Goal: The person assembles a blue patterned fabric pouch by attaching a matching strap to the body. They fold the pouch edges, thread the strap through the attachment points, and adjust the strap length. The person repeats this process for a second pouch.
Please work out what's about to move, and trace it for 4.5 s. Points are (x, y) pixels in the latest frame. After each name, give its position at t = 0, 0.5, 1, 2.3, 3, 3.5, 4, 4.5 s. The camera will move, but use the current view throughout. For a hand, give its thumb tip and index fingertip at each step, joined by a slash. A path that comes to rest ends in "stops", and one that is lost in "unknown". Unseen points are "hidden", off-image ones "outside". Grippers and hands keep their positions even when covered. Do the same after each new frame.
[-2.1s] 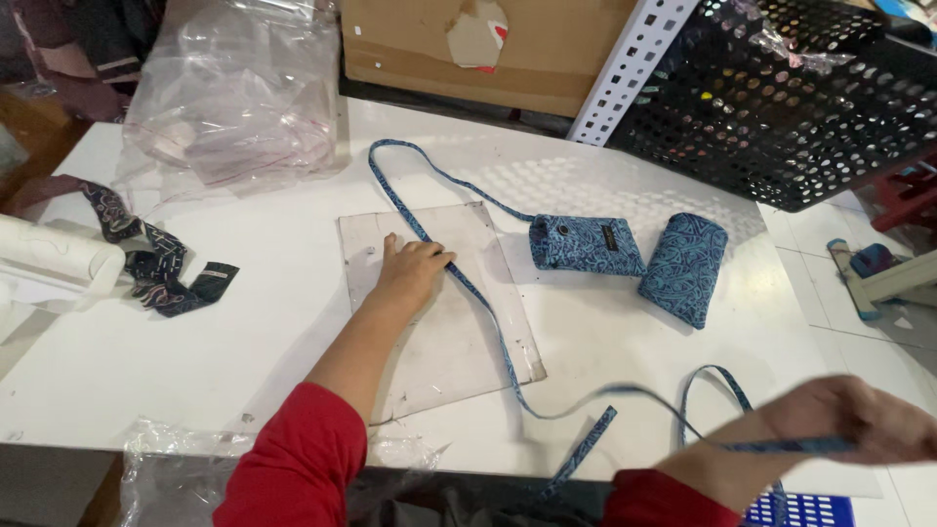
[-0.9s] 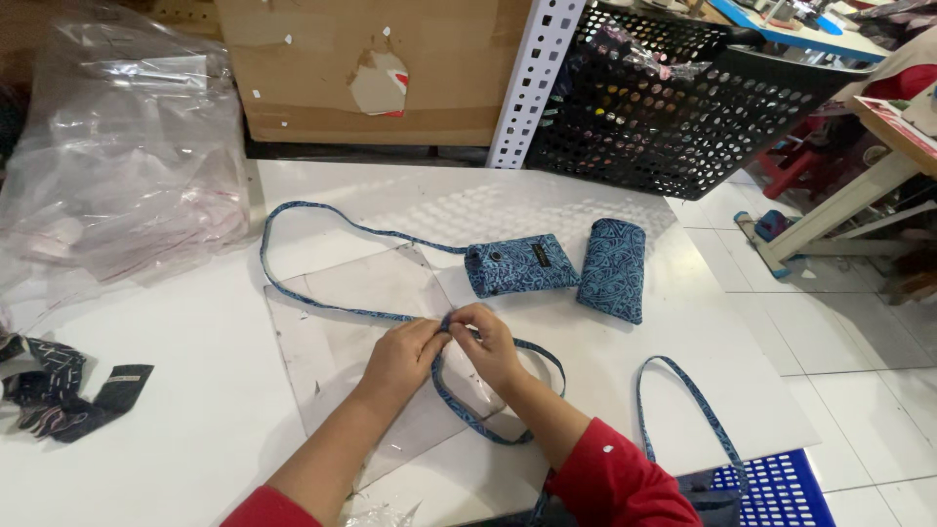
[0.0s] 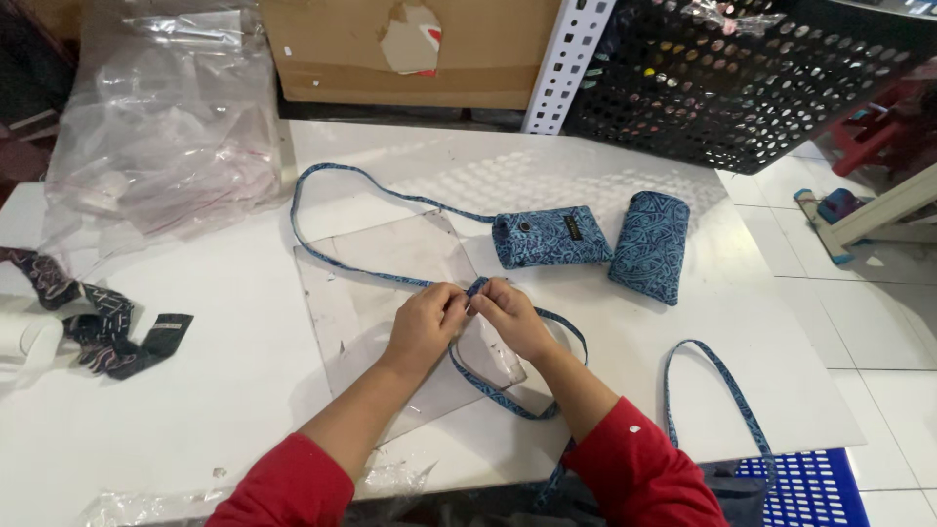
blue patterned pouch with label: (552, 237) (552, 237) (552, 237) (523, 269) (469, 260) (496, 250) (539, 242) (521, 249)
long blue patterned strap: (395, 278) (397, 281) (399, 281) (404, 272) (360, 258) (379, 264) (382, 278) (388, 284)
left hand: (462, 301)/(460, 299) (464, 301)/(461, 294) (465, 303)/(461, 297) (472, 313)/(470, 300) (415, 276)/(407, 269) (439, 294)/(441, 288) (442, 289)/(448, 283) (455, 304)/(457, 295)
right hand: (475, 300)/(475, 305) (476, 307)/(479, 305) (478, 308)/(477, 304) (489, 298)/(484, 269) (490, 302)/(510, 313) (504, 272)/(522, 239) (557, 251)/(548, 235) (546, 255)/(537, 236)

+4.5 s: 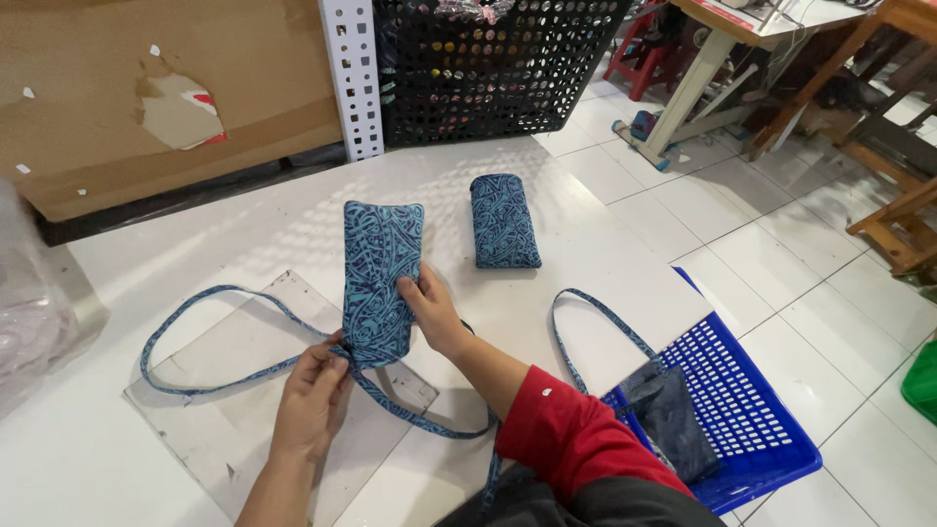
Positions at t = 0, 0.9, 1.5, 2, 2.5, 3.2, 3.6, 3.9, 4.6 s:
blue patterned pouch with label: (381, 281) (321, 270) (275, 271) (328, 299) (326, 270) (321, 280) (279, 301) (271, 307) (286, 338)
long blue patterned strap: (256, 376) (214, 370) (217, 371) (246, 363) (244, 362) (250, 368) (225, 370) (212, 373) (180, 385)
left hand: (339, 362)/(337, 352) (298, 359)/(291, 354) (315, 360)/(309, 353) (345, 367)/(336, 358) (361, 370)/(357, 360) (362, 371)/(356, 361) (312, 352)/(308, 349) (305, 355)/(297, 354) (327, 360)/(323, 350)
right hand: (404, 278)/(391, 262) (348, 353)/(325, 341) (365, 321)/(332, 346) (356, 332)/(330, 377) (376, 306)/(357, 328) (383, 309)/(381, 280) (375, 319)/(366, 291) (374, 312)/(358, 323) (369, 324)/(364, 318)

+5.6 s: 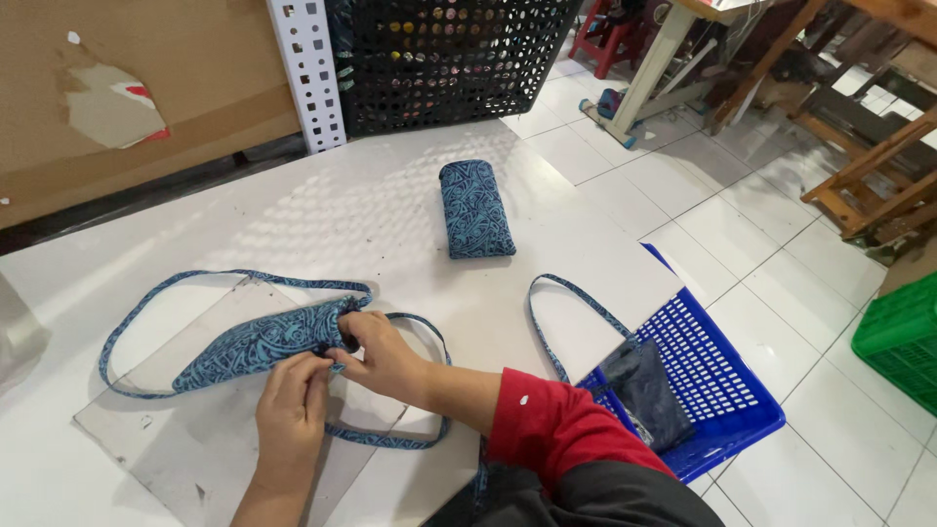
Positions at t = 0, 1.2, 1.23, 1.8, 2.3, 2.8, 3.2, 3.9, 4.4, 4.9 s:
blue patterned pouch with label: (271, 343) (269, 356) (270, 356) (271, 359) (270, 357) (267, 356) (271, 361) (272, 371) (272, 368) (276, 351)
long blue patterned strap: (154, 395) (161, 393) (161, 393) (161, 395) (154, 396) (154, 397) (138, 418) (146, 415) (179, 396) (284, 272)
left hand: (319, 372)/(319, 360) (325, 373)/(316, 365) (324, 373)/(315, 366) (328, 380)/(322, 366) (326, 378)/(316, 364) (323, 372)/(310, 367) (319, 381)/(309, 370) (328, 378)/(319, 363) (319, 380)/(313, 375) (306, 394)/(294, 381)
right hand: (331, 357)/(340, 336) (339, 369)/(350, 355) (339, 369)/(351, 355) (336, 375)/(346, 356) (337, 375)/(349, 361) (339, 371)/(350, 356) (348, 368)/(348, 348) (362, 361)/(348, 347) (339, 390)/(349, 370) (341, 389)/(335, 357)

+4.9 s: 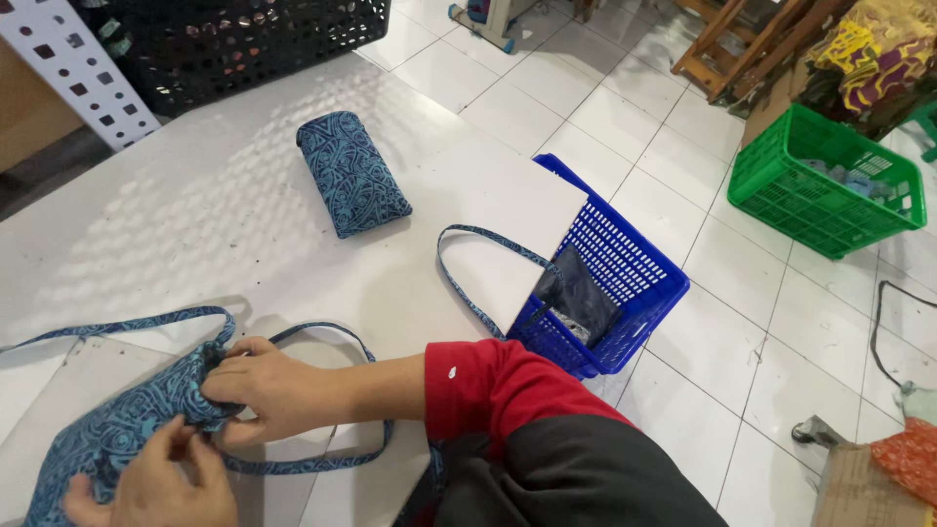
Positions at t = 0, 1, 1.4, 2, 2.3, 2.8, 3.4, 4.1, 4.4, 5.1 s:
blue patterned pouch with label: (129, 427) (127, 435) (124, 442) (120, 451) (101, 454) (115, 453) (106, 454) (158, 482) (119, 431) (115, 433)
long blue patterned strap: (103, 329) outside outside outside outside outside outside outside outside outside
left hand: (197, 451)/(176, 443) (205, 443)/(186, 444) (206, 449)/(172, 441) (203, 446)/(183, 442) (194, 447)/(172, 443) (202, 443)/(175, 443) (188, 448)/(172, 449) (127, 460)/(118, 471) (194, 446)/(164, 439) (193, 447)/(163, 434)
right hand: (230, 437)/(209, 406) (233, 440)/(213, 413) (231, 446)/(216, 424) (230, 443)/(219, 423) (224, 445)/(212, 420) (224, 444)/(230, 415) (213, 445)/(221, 421) (226, 486)/(236, 459) (205, 428)/(212, 400) (210, 439)/(226, 414)

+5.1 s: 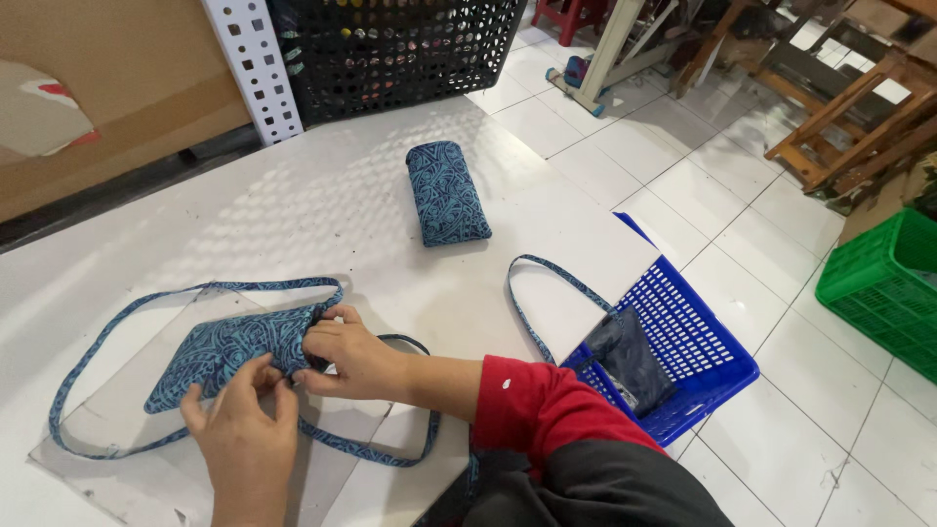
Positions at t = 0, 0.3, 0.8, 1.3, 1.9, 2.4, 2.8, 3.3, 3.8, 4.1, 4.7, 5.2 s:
blue patterned pouch with label: (234, 354) (233, 359) (239, 357) (230, 360) (226, 365) (227, 369) (230, 354) (256, 344) (326, 293) (392, 194) (311, 277) (297, 305)
long blue patterned strap: (146, 446) (145, 449) (147, 451) (141, 450) (122, 461) (127, 467) (146, 460) (167, 445) (191, 425) (261, 389) (196, 410) (211, 399)
left hand: (284, 386)/(267, 367) (286, 384)/(272, 368) (291, 382)/(274, 371) (285, 382)/(276, 372) (290, 382)/(278, 361) (287, 378)/(278, 374) (274, 377)/(262, 367) (300, 389)/(288, 380) (321, 392)/(302, 377) (352, 386)/(368, 388) (288, 372)/(278, 353) (281, 372)/(286, 366)
right hand: (299, 383)/(316, 366) (303, 389)/(318, 368) (308, 387)/(319, 369) (305, 386)/(320, 367) (323, 373)/(315, 354) (323, 368)/(313, 351) (317, 353)/(312, 339) (345, 283)/(345, 292) (355, 284)/(329, 293) (411, 208)/(386, 203) (340, 281)/(327, 263) (317, 316)/(313, 292)

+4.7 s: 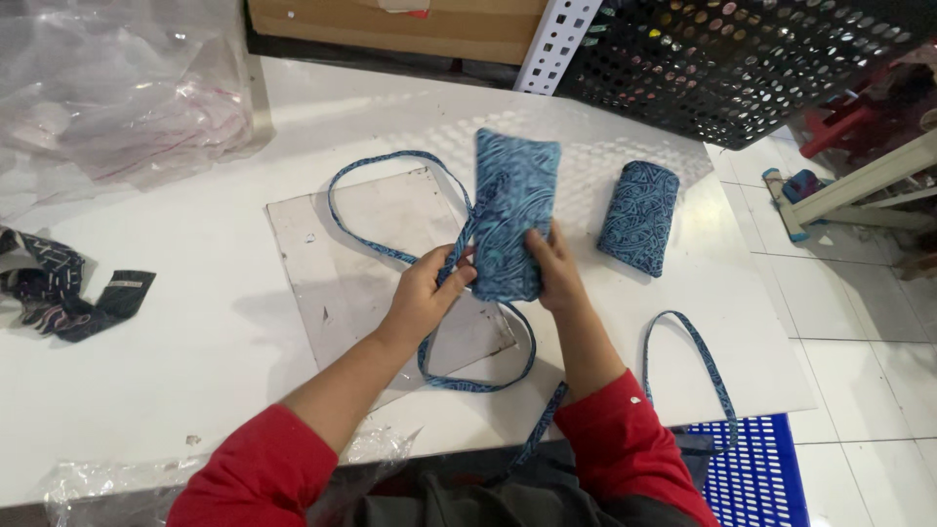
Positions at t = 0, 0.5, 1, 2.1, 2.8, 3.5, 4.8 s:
blue patterned pouch with label: (512, 214) (494, 228) (499, 226) (503, 226) (504, 229) (497, 192) (497, 178)
long blue patterned strap: (395, 253) (401, 253) (396, 249) (396, 249) (384, 244) (401, 244) (414, 251)
left hand: (470, 271)/(467, 253) (459, 267)/(460, 266) (465, 273)/(463, 262) (464, 272)/(463, 260) (445, 254)/(440, 250) (453, 262)/(449, 255) (467, 278)/(467, 270)
right hand: (535, 231)/(528, 212) (504, 245)/(510, 226) (482, 264)/(484, 254) (471, 277)/(480, 267) (486, 276)/(496, 276) (523, 224)/(521, 242) (499, 229)/(510, 228)

